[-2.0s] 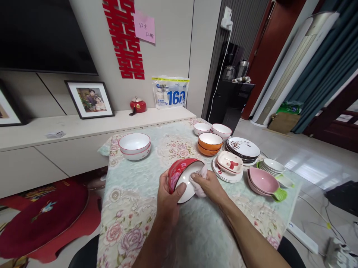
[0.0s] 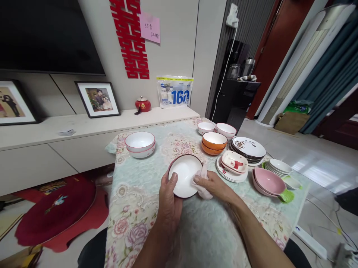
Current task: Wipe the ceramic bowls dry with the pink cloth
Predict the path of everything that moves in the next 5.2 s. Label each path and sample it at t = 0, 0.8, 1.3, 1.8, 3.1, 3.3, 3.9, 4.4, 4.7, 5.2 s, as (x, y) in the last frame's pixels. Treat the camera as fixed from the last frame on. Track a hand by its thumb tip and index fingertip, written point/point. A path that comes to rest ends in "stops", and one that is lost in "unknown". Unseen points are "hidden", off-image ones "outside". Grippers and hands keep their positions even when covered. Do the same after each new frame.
red floral bowl with white interior: (185, 176) (195, 181) (197, 179) (197, 180) (183, 173) (181, 174) (182, 170) (183, 172) (184, 177) (181, 190)
pale pink cloth: (202, 185) (193, 176) (191, 188) hidden (182, 193) (183, 193) (185, 194) (186, 196) (190, 197) (191, 212)
left hand: (177, 171)/(175, 164) (192, 177)/(186, 166) (185, 176)/(185, 166) (192, 180)/(186, 168) (169, 171)/(169, 163) (165, 168)/(167, 163) (175, 171)/(168, 163) (176, 175)/(169, 165) (175, 179)/(168, 169) (169, 195)/(165, 178)
right hand: (194, 178)/(193, 183) (201, 175)/(195, 174) (190, 186)/(184, 190) (193, 186)/(188, 183) (188, 195)/(179, 195) (190, 198)/(179, 191) (189, 191)/(180, 192) (188, 193)/(181, 196) (191, 194)/(186, 199) (194, 207)/(185, 213)

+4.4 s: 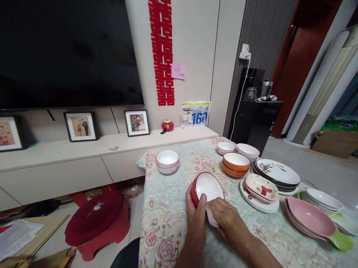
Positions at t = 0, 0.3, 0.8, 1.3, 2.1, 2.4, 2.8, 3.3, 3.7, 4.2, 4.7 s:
red floral bowl with white interior: (208, 191) (209, 196) (208, 208) (211, 208) (214, 211) (209, 211) (231, 227) (243, 257) (243, 246) (241, 249) (244, 245)
pale pink cloth: (211, 217) (216, 219) (219, 236) (220, 235) (212, 238) (224, 235) (245, 199) (230, 228) (251, 216) (241, 222) (257, 224)
left hand: (203, 193)/(194, 183) (203, 196)/(193, 187) (198, 211)/(192, 195) (200, 212)/(194, 194) (206, 215)/(196, 196) (197, 209)/(200, 198) (217, 221)/(214, 200) (243, 242)/(230, 208) (246, 258)/(220, 204) (251, 267)/(233, 214) outside/(235, 218)
right hand: (213, 214)/(207, 216) (217, 215)/(212, 221) (221, 230)/(212, 235) (223, 231)/(213, 233) (221, 241)/(212, 241) (222, 226)/(220, 230) (240, 203)/(235, 192) (233, 234)/(221, 214) (249, 202)/(237, 210) (247, 222)/(234, 217) (246, 206)/(241, 214)

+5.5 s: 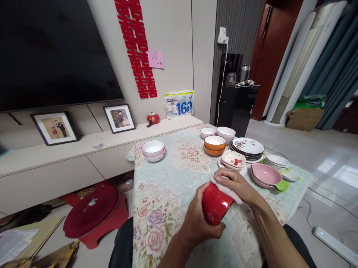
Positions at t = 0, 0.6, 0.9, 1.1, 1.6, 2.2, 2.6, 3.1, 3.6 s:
red floral bowl with white interior: (216, 203) (209, 193) (203, 199) (199, 196) (197, 189) (199, 193) (198, 189) (197, 191) (202, 195)
pale pink cloth: (227, 191) (217, 175) (200, 190) (204, 190) (213, 186) (211, 177) (215, 178) (213, 178) (211, 178)
left hand: (221, 225)/(211, 184) (204, 197)/(199, 178) (205, 199)/(195, 176) (204, 196)/(188, 174) (192, 189)/(181, 174) (198, 195)/(186, 175) (196, 192)/(185, 174) (190, 189)/(184, 175) (199, 196)/(192, 177)
right hand: (214, 179)/(214, 183) (214, 176)/(210, 174) (207, 187)/(198, 182) (209, 187)/(195, 180) (205, 182)/(202, 182) (208, 183)/(201, 177) (207, 182)/(204, 179) (206, 182)/(203, 177) (213, 184)/(204, 174)

